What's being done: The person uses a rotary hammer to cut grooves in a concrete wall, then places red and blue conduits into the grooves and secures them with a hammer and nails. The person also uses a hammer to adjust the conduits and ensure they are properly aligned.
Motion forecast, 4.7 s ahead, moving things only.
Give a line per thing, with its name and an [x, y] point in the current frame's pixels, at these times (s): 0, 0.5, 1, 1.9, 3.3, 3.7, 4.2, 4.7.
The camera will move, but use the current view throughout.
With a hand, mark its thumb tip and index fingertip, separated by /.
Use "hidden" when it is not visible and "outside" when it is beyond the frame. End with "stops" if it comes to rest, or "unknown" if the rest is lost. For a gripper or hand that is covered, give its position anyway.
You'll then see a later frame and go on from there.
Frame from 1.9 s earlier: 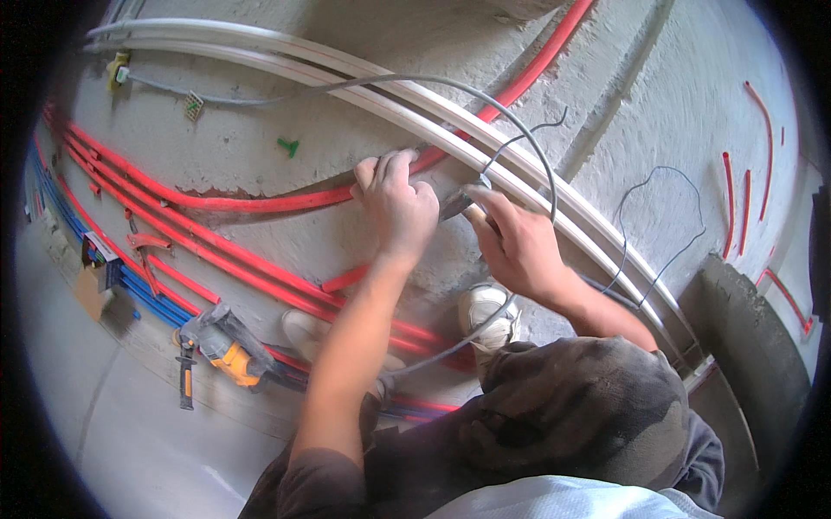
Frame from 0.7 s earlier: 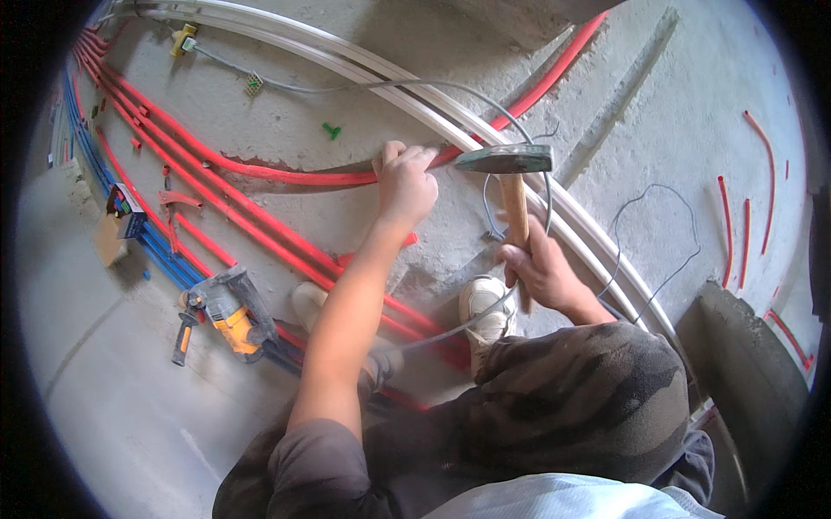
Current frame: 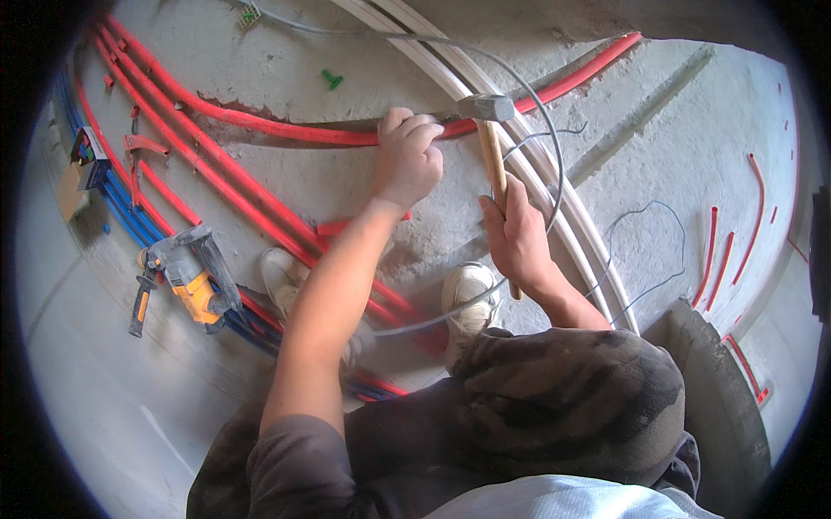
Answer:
wooden-handled hammer: [496, 171] [481, 167] [507, 168] [464, 172] [408, 156] [368, 151] [314, 130] [283, 131]
green plastic wall plug: [328, 75] [328, 75] [328, 75] [234, 126] hidden hidden hidden hidden
left hand: [426, 144]/[439, 129] [428, 138]/[438, 133] [432, 139]/[442, 134] [246, 126]/[232, 115] [271, 132]/[269, 134] [237, 106]/[219, 92] [241, 104]/[230, 88] [244, 109]/[232, 96]
right hand: [485, 203]/[496, 180] [476, 196]/[482, 174] [486, 200]/[495, 184] [454, 203]/[458, 182] [412, 196]/[413, 165] [404, 200]/[405, 178] [355, 155]/[356, 138] [330, 157]/[337, 142]

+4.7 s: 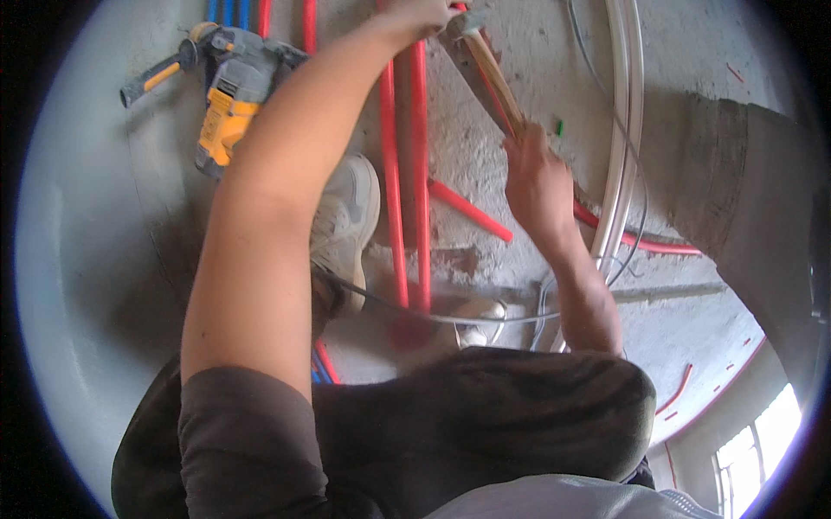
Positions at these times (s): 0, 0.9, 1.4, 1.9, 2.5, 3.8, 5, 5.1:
wooden-handled hammer: [497, 86] [518, 263] [510, 322] [547, 331] [530, 321] [539, 334] stops
long curved red conduit: [582, 214] [582, 214] [582, 214] [582, 214] [582, 214] [629, 196] [592, 164] [588, 165]
left hand: [465, 25]/[464, 4] [544, 67]/[532, 58] [656, 215]/[660, 214] [507, 165]/[507, 158] [544, 113]/[560, 112] [642, 242]/[657, 244] stops
right hand: [510, 146]/[524, 142] [510, 304]/[521, 298] [499, 354]/[513, 346] [531, 356]/[542, 354] [520, 350]/[530, 350] [678, 251]/[677, 246] [675, 257]/[677, 255] [677, 261]/[680, 259]

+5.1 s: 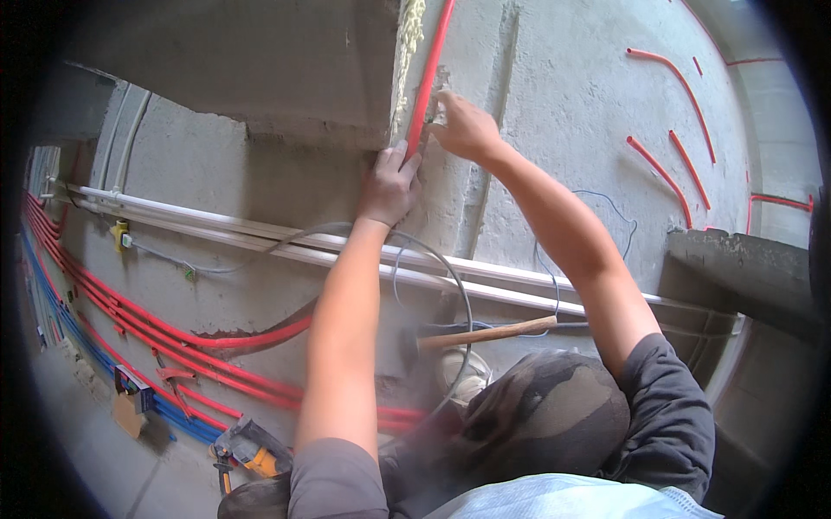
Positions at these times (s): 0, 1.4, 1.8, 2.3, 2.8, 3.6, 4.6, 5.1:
wooden-handled hammer: [478, 335] [473, 122] [482, 120] [490, 113] [474, 129] [466, 166] [428, 323] [418, 335]
open cardboard box of fittings: [131, 400] [131, 400] [131, 400] [131, 400] [131, 400] [131, 400] [130, 397] [164, 397]
long curved red conduit: [275, 336] [283, 333] [285, 332] [281, 333] [280, 335] [326, 299] stops
left hand: [412, 176]/[417, 156] [412, 172]/[419, 153] [412, 172]/[419, 152] [413, 172]/[419, 152] [412, 173]/[418, 152] [325, 241]/[327, 223] [142, 401]/[136, 396] [200, 411]/[196, 407]
right hand: [443, 123]/[443, 113] [489, 152]/[490, 142] [496, 152]/[506, 154] [499, 149]/[507, 147] [496, 156]/[506, 155] [481, 202]/[479, 198] [468, 330]/[463, 315] [451, 346]/[449, 330]

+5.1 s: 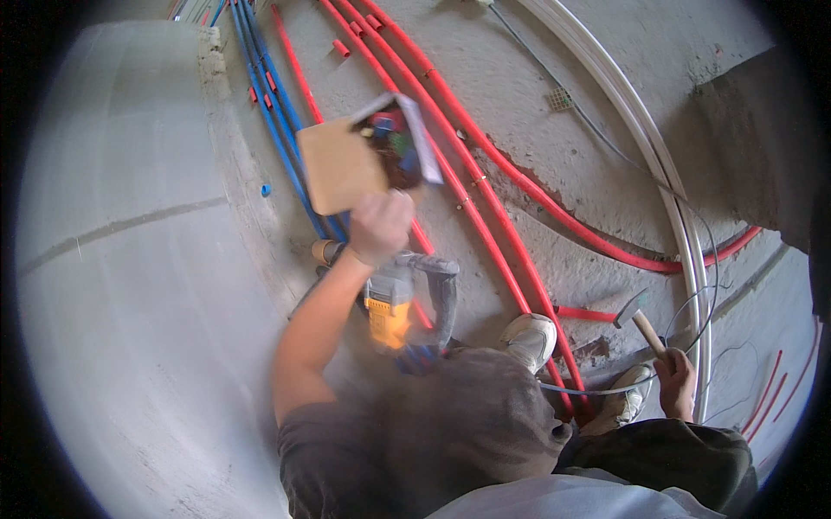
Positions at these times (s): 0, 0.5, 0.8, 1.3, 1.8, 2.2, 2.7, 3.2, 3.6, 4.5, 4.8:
wooden-handled hammer: [653, 339] [646, 333] [635, 349] [636, 346] [635, 344] [629, 337] [641, 300] [638, 299] [634, 299] [603, 250] [575, 237]
open cardboard box of fittings: [373, 153] [415, 139] [407, 138] [413, 150] stops
bunch of nails: hidden hidden hidden [398, 159] [578, 277] [590, 295] stops
left hand: [392, 206]/[395, 199] [411, 161]/[416, 154] [418, 153]/[416, 145] [385, 160]/[383, 146] [571, 282]/[574, 267] [536, 227]/[534, 220] [521, 213]/[525, 202] [525, 210]/[530, 203] [528, 208]/[533, 204] [532, 209]/[535, 193] [536, 211]/[533, 184]
right hand: [659, 366]/[667, 354] [652, 362]/[661, 349] [641, 379]/[652, 368] [641, 378]/[650, 368] [640, 373]/[649, 362] [629, 366]/[633, 358] [635, 340]/[636, 334] [632, 340]/[635, 331] [628, 340]/[630, 331] [614, 301]/[621, 292] [592, 281]/[601, 271]

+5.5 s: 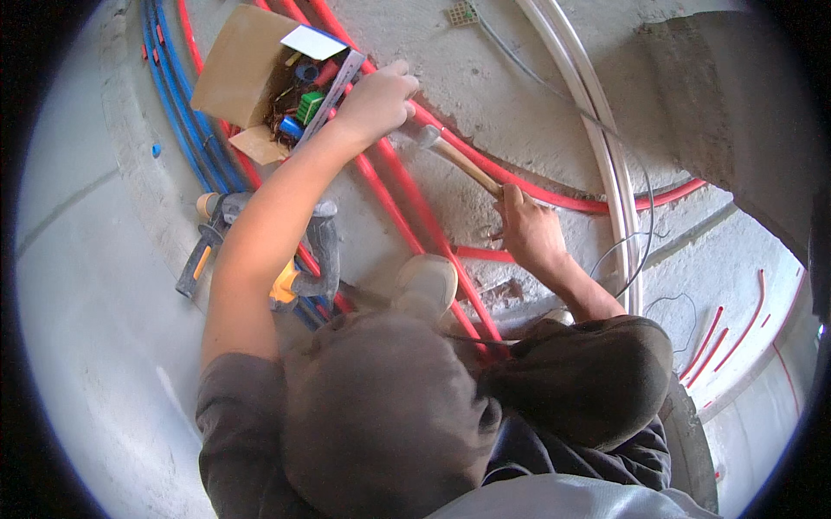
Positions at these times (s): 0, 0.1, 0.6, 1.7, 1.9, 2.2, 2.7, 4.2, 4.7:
wooden-handled hammer: [465, 165] [465, 174] [470, 169] [460, 167] [502, 192] [614, 256] [612, 283] [607, 254] [616, 275]
long curved red conduit: [530, 188] [532, 190] [537, 191] [518, 182] [489, 168] stops
left hand: [412, 107]/[400, 97] [410, 106]/[401, 97] [409, 102]/[398, 95] [404, 103]/[398, 92] [428, 127]/[424, 117] [474, 239]/[492, 239] [559, 206]/[565, 197] [579, 201]/[579, 190] [543, 194]/[543, 184]
right hand: [501, 208]/[510, 200] [500, 213]/[509, 201] [507, 215]/[511, 200] [502, 204]/[506, 191] [530, 232]/[539, 224] [593, 291]/[599, 290] [590, 315]/[595, 310] [590, 289]/[602, 273] [599, 296]/[616, 279]

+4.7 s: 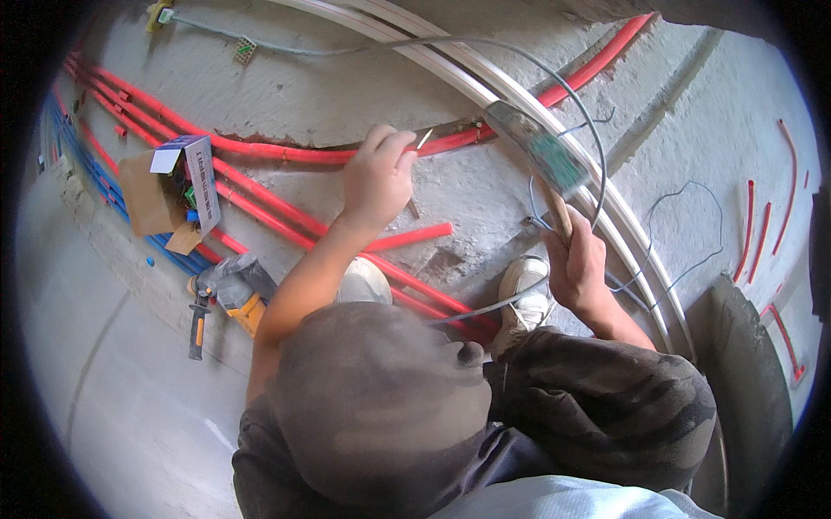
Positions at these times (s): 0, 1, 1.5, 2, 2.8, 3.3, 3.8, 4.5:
wooden-handled hammer: [557, 201] [528, 161] [528, 166] [605, 185] [634, 160] [632, 160] [630, 158] [653, 137]
long curved red conduit: [338, 157] [338, 157] [338, 157] [338, 157] [359, 146] [352, 148] [357, 149] [404, 136]
left hand: [419, 150]/[411, 141] [421, 169]/[428, 157] [404, 175]/[404, 167] [529, 114]/[581, 100] [621, 10]/[623, 5] [616, 10]/[615, 7] [620, 14]/[617, 13] [620, 9]/[630, 3]
right hand: [543, 235]/[556, 206] [541, 210]/[553, 196] [530, 210]/[542, 200] [596, 235]/[602, 234] [621, 201]/[617, 197] [618, 201]/[614, 197] [616, 201]/[613, 197] [641, 178]/[639, 175]

